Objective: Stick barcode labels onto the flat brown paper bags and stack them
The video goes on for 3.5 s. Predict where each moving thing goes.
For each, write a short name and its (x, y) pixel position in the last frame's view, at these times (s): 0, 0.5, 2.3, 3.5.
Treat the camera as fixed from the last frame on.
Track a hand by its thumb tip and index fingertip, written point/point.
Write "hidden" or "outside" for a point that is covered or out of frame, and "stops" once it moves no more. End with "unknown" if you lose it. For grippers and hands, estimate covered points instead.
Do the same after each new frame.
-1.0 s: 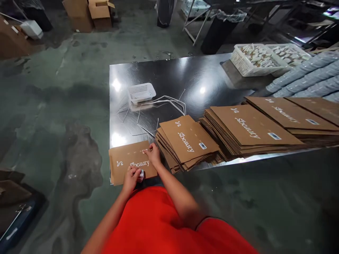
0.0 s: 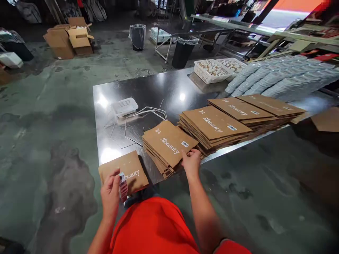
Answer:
strip of barcode labels: (123, 188) (134, 184) hidden (117, 188)
flat brown paper bag: (146, 159) (170, 143) (170, 143) hidden
flat brown paper bag: (124, 174) (124, 174) (124, 174) (173, 141)
small barcode label: (157, 153) (185, 144) (185, 144) hidden
small barcode label: hidden (132, 178) (134, 163) (187, 143)
left hand: (118, 175)/(122, 176) (132, 179)/(135, 179) unknown

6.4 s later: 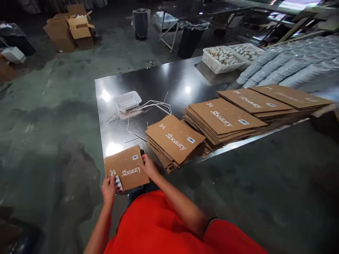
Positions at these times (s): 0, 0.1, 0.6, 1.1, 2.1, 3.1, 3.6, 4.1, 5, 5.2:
strip of barcode labels: (118, 183) (116, 183) (130, 180) (138, 179) (134, 181) (131, 180) (119, 181) (116, 183) (135, 179) (134, 179)
flat brown paper bag: (127, 169) (125, 169) (173, 138) (175, 137) (175, 137) (175, 137) (175, 137) (175, 137) hidden hidden
flat brown paper bag: hidden hidden (126, 167) (126, 167) (126, 167) (126, 167) (125, 168) (136, 153) (175, 137) (175, 137)
small barcode label: (135, 157) (132, 157) (190, 140) (188, 138) (188, 138) (188, 138) (188, 138) (188, 138) hidden hidden
small barcode label: hidden hidden hidden (137, 174) (138, 159) (137, 157) (136, 157) (152, 143) (190, 139) (190, 139)
left hand: (114, 175)/(115, 179) (111, 175)/(112, 177) (128, 173)/(130, 173) (137, 175)/(138, 173) (132, 174)/(131, 185) (130, 173)/(129, 182) (116, 176)/(117, 184) (105, 173)/(109, 176) (133, 176)/(133, 175) (132, 175)/(133, 179)
right hand: (139, 165)/(140, 161) (139, 164)/(139, 158) (187, 149)/(201, 142) (137, 176)/(137, 171) (140, 160)/(141, 162) (137, 157)/(140, 155) (143, 159)/(144, 157) (156, 152)/(163, 140) (134, 174)/(134, 169) (133, 173)/(133, 171)

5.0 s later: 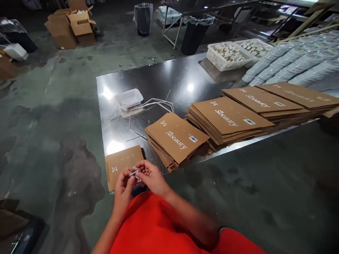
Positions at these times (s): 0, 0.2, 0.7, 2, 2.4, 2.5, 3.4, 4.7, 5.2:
strip of barcode labels: (136, 179) (135, 178) (132, 181) (120, 182) (113, 183) (115, 184) (136, 177) (131, 187) (126, 186)
flat brown paper bag: (124, 165) (124, 165) (124, 165) (127, 166) (125, 165) (133, 155) (180, 134) stops
small barcode label: (134, 173) (133, 173) (138, 156) (137, 155) (132, 153) (147, 146) (196, 138) stops
small barcode label: hidden hidden hidden hidden hidden hidden (136, 171) (136, 157) (136, 156)
left hand: (134, 176)/(134, 174) (133, 174)/(134, 178) (131, 173)/(132, 179) (120, 172)/(121, 179) (109, 173)/(110, 173) (103, 172)/(103, 166) (133, 173)/(134, 169) (129, 173)/(131, 179) (121, 172)/(123, 176)
right hand: (135, 173)/(135, 169) (134, 173)/(135, 170) (139, 156)/(140, 157) (146, 156)/(146, 153) (138, 164)/(139, 154) (153, 157)/(159, 143) (136, 175)/(135, 169) (138, 156)/(138, 157) (143, 155)/(144, 151)

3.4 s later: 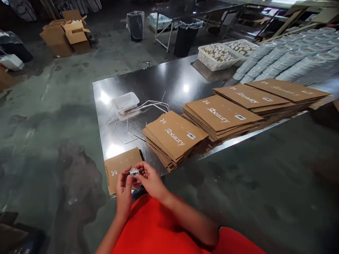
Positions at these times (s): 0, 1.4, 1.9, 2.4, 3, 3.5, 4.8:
strip of barcode labels: (135, 179) (132, 189) (126, 189) (111, 186) (136, 180) (136, 182) (129, 192)
flat brown paper bag: (123, 167) (123, 167) (126, 168) (130, 159) (175, 134) stops
small barcode label: (135, 172) (135, 159) (135, 158) (140, 148) (189, 136) stops
small barcode label: hidden hidden hidden hidden (135, 173) (130, 172) (136, 158)
left hand: (132, 174)/(133, 170) (129, 176)/(131, 182) (120, 175)/(123, 180) (101, 174)/(102, 169) (131, 171)/(135, 171) (131, 173)/(132, 180) (128, 175)/(129, 182)
right hand: (135, 176)/(133, 170) (137, 158)/(137, 159) (142, 156)/(142, 153) (147, 157)/(151, 138) (141, 171)/(139, 161) (132, 174)/(134, 172) (136, 158)/(138, 154)

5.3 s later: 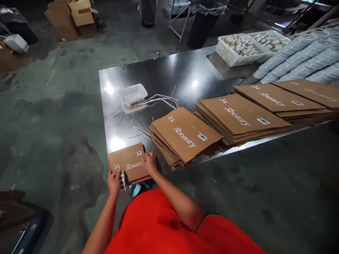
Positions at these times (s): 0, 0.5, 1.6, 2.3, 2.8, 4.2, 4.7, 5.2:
strip of barcode labels: (123, 183) (120, 178) (141, 181) (139, 177) (133, 184) hidden (109, 182) (130, 178)
flat brown paper bag: (129, 164) hidden (188, 133) (188, 133) (188, 133) (188, 133) hidden hidden
flat brown paper bag: hidden (128, 164) (128, 164) (128, 164) (128, 164) (130, 165) (151, 154) (189, 133)
small barcode label: (139, 153) hidden (207, 136) (207, 136) (207, 136) (207, 136) hidden hidden
small barcode label: hidden hidden (143, 177) (136, 169) (138, 154) (138, 154) (159, 148) (208, 135)
left hand: (120, 169)/(120, 176) (109, 164)/(112, 160) (137, 172)/(139, 171) (136, 170)/(136, 178) (129, 169)/(131, 174) unknown

